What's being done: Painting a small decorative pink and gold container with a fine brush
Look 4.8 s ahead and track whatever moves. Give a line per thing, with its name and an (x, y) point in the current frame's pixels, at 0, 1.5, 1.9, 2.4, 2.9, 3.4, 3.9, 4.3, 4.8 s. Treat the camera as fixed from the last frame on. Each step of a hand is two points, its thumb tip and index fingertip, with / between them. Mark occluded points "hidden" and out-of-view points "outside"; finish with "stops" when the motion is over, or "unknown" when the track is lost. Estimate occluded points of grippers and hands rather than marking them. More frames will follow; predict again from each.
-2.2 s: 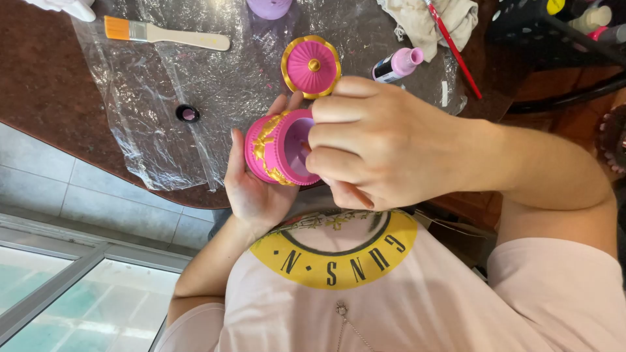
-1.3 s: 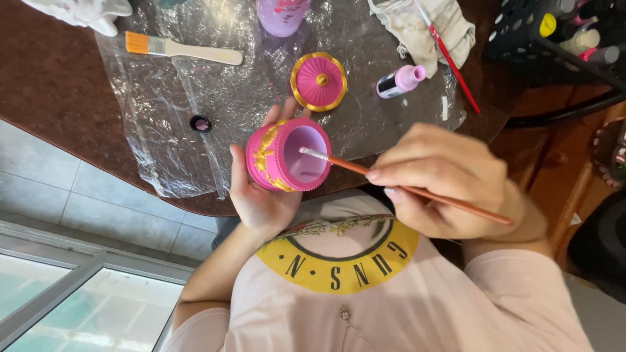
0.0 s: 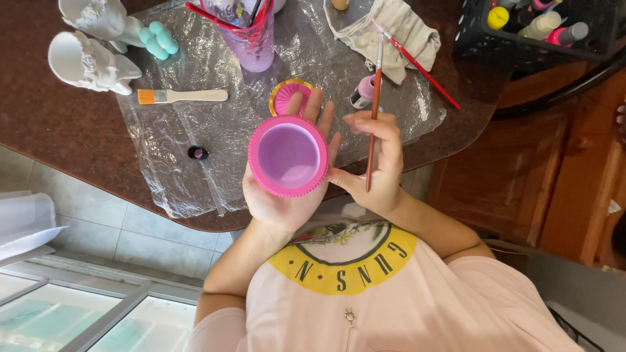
pink and gold round container: (289, 156) (296, 170) (297, 170) (298, 171) (300, 173) (302, 176) (306, 180) stops
fine paintbrush with orange-brown handle: (374, 115) (339, 211) (350, 223) (350, 214) (351, 209) (364, 224) (383, 237) (368, 229) (378, 235)
left hand: (258, 144)/(300, 94) (248, 150)/(295, 107) (250, 149)/(298, 108) (255, 149)/(302, 110) (266, 142)/(317, 114) (267, 142)/(324, 120) (277, 143)/(337, 128) stops
right hand: (326, 175)/(358, 125) (333, 212)/(329, 204) (350, 230)/(348, 221) (346, 218)/(338, 208) (349, 214)/(340, 205) (372, 243)/(363, 225) (392, 258)/(384, 240) (367, 238)/(360, 226) (382, 242)/(373, 232)

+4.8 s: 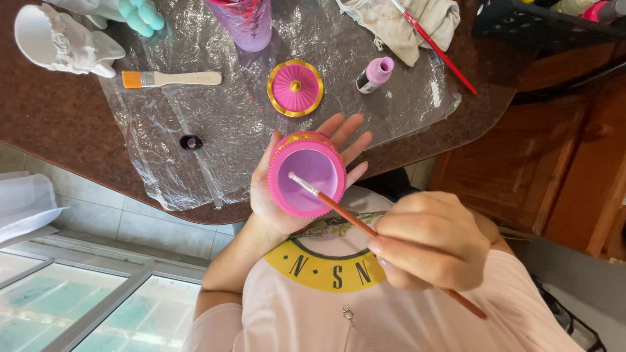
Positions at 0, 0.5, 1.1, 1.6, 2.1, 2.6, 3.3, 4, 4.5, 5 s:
pink and gold round container: (306, 175) (308, 177) (308, 178) (304, 170) (303, 170) (302, 169) (293, 166) stops
fine paintbrush with orange-brown handle: (383, 242) (365, 219) (373, 223) (361, 213) (353, 216) (376, 238) (369, 225) (375, 219) (365, 229) (360, 216)
left hand: (276, 132)/(342, 117) (278, 134)/(345, 120) (278, 133)/(343, 118) (263, 134)/(323, 105) (261, 137)/(322, 107) (261, 135)/(322, 105) (239, 152)/(291, 103) (237, 156)/(282, 104) stops
right hand: (388, 252)/(378, 238) (362, 226)/(348, 216) (367, 229)/(357, 219) (360, 218)/(353, 205) (350, 224)/(339, 208) (383, 263)/(375, 236) (375, 252)/(370, 225) (378, 235)/(378, 217) (368, 243)/(362, 225) (356, 214)/(350, 205)

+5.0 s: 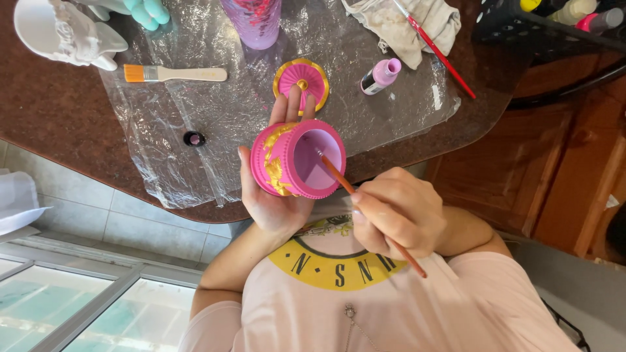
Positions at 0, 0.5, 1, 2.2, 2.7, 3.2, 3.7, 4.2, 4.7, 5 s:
pink and gold round container: (298, 159) (290, 139) (325, 116) (303, 186) (291, 185) (284, 180) (297, 174) (291, 194) (291, 162) (285, 148)
fine paintbrush with orange-brown handle: (368, 209) (404, 117) (401, 96) (343, 110) (429, 88) outside (434, 10) (441, 24) outside (545, 193)
left hand: (241, 151)/(282, 97) (257, 122)/(302, 68) (301, 108)/(335, 46) (266, 134)/(319, 136) (264, 139)/(336, 123) (256, 135)/(325, 115) (267, 130)/(334, 115) (273, 144)/(342, 141) (253, 131)/(310, 96) (237, 133)/(288, 96)
right hand: (364, 207)/(358, 198) (402, 169)/(386, 154) (342, 162)/(390, 120) (335, 192)/(362, 141) (449, 218)/(457, 126) (470, 36)/(467, 33) (412, 56)/(422, 52) (418, 50)/(431, 58) (495, 91)/(494, 43) (567, 250)/(564, 228)

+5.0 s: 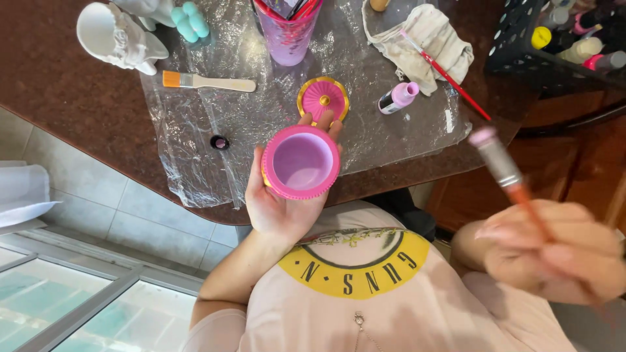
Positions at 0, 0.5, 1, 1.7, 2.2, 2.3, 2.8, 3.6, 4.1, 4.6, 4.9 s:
pink and gold round container: (300, 162) (304, 180) (309, 186) stops
fine paintbrush with orange-brown handle: (536, 220) (369, 232) (366, 237) (373, 238) (373, 239) (375, 237) (397, 238) (392, 243) (390, 252) (388, 247) (385, 250)
left hand: (259, 146)/(307, 116) (257, 154)/(314, 119) (265, 157)/(325, 125) (270, 153)/(329, 125) (275, 155)/(331, 128) (273, 153)/(331, 126) (269, 155)/(326, 126) stops
right hand: (554, 273)/(553, 253) (365, 239)/(359, 225) (362, 235)/(348, 225) (364, 237)/(362, 234) (366, 240)/(359, 234) (367, 237)/(363, 232) (389, 248)/(398, 230) (381, 253)/(392, 237) (383, 264)/(392, 245) (382, 260)/(389, 238) (378, 265)/(385, 242)

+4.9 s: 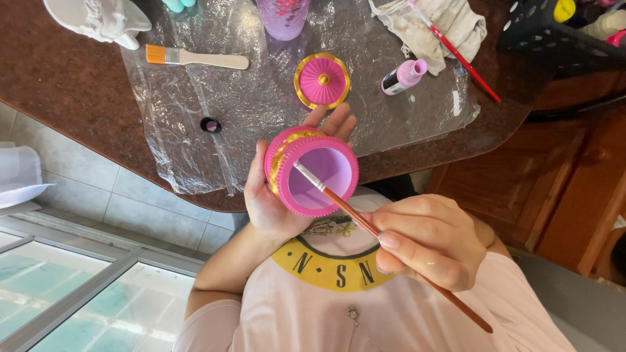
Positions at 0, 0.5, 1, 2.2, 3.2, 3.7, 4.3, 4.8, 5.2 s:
pink and gold round container: (311, 172) (310, 171) (306, 170) (310, 162) (304, 162) (304, 160) (302, 159) (303, 163) (306, 171)
fine paintbrush with orange-brown handle: (389, 244) (404, 241) (411, 213) (369, 219) (375, 212) (392, 230) (392, 218) (397, 235) (373, 224)
left hand: (262, 141)/(323, 106) (262, 141)/(324, 106) (256, 143)/(319, 105) (257, 142)/(310, 101) (245, 166)/(277, 107) (247, 169)/(276, 107) (244, 163)/(275, 105) (244, 162)/(280, 106) (257, 139)/(322, 118)
right hand: (381, 260)/(389, 237) (401, 251)/(407, 233) (414, 222)/(407, 209) (357, 219)/(354, 210) (365, 204)/(355, 196) (382, 223)/(379, 214) (383, 214)/(383, 208) (386, 239)/(392, 228) (357, 217)/(355, 208)

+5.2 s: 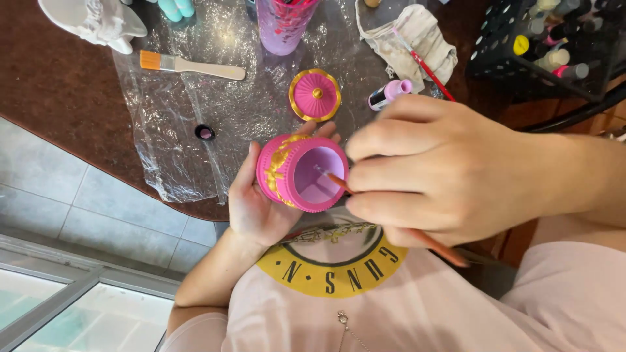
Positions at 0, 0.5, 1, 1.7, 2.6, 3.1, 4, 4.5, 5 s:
pink and gold round container: (301, 173) (263, 167) (266, 173) (280, 177) (287, 177) (288, 175) (291, 171) stops
fine paintbrush with orange-brown handle: (383, 212) (287, 244) (287, 232) (314, 224) (332, 208) (349, 205) (343, 223) (352, 228) (349, 238)
left hand: (255, 141)/(317, 123) (264, 145)/(290, 141) (267, 147)/(284, 148) (251, 150)/(295, 141) (246, 156)/(300, 118) (240, 157)/(290, 113) (236, 159)/(282, 113) (237, 156)/(285, 112) (240, 159)/(287, 115)
right hand: (372, 205)/(363, 200) (264, 204)/(307, 191) (264, 207)/(315, 198) (300, 202)/(315, 190) (319, 198)/(338, 192) (334, 184)/(355, 195) (331, 225)/(332, 212) (336, 228)/(336, 214) (341, 239)/(336, 223)

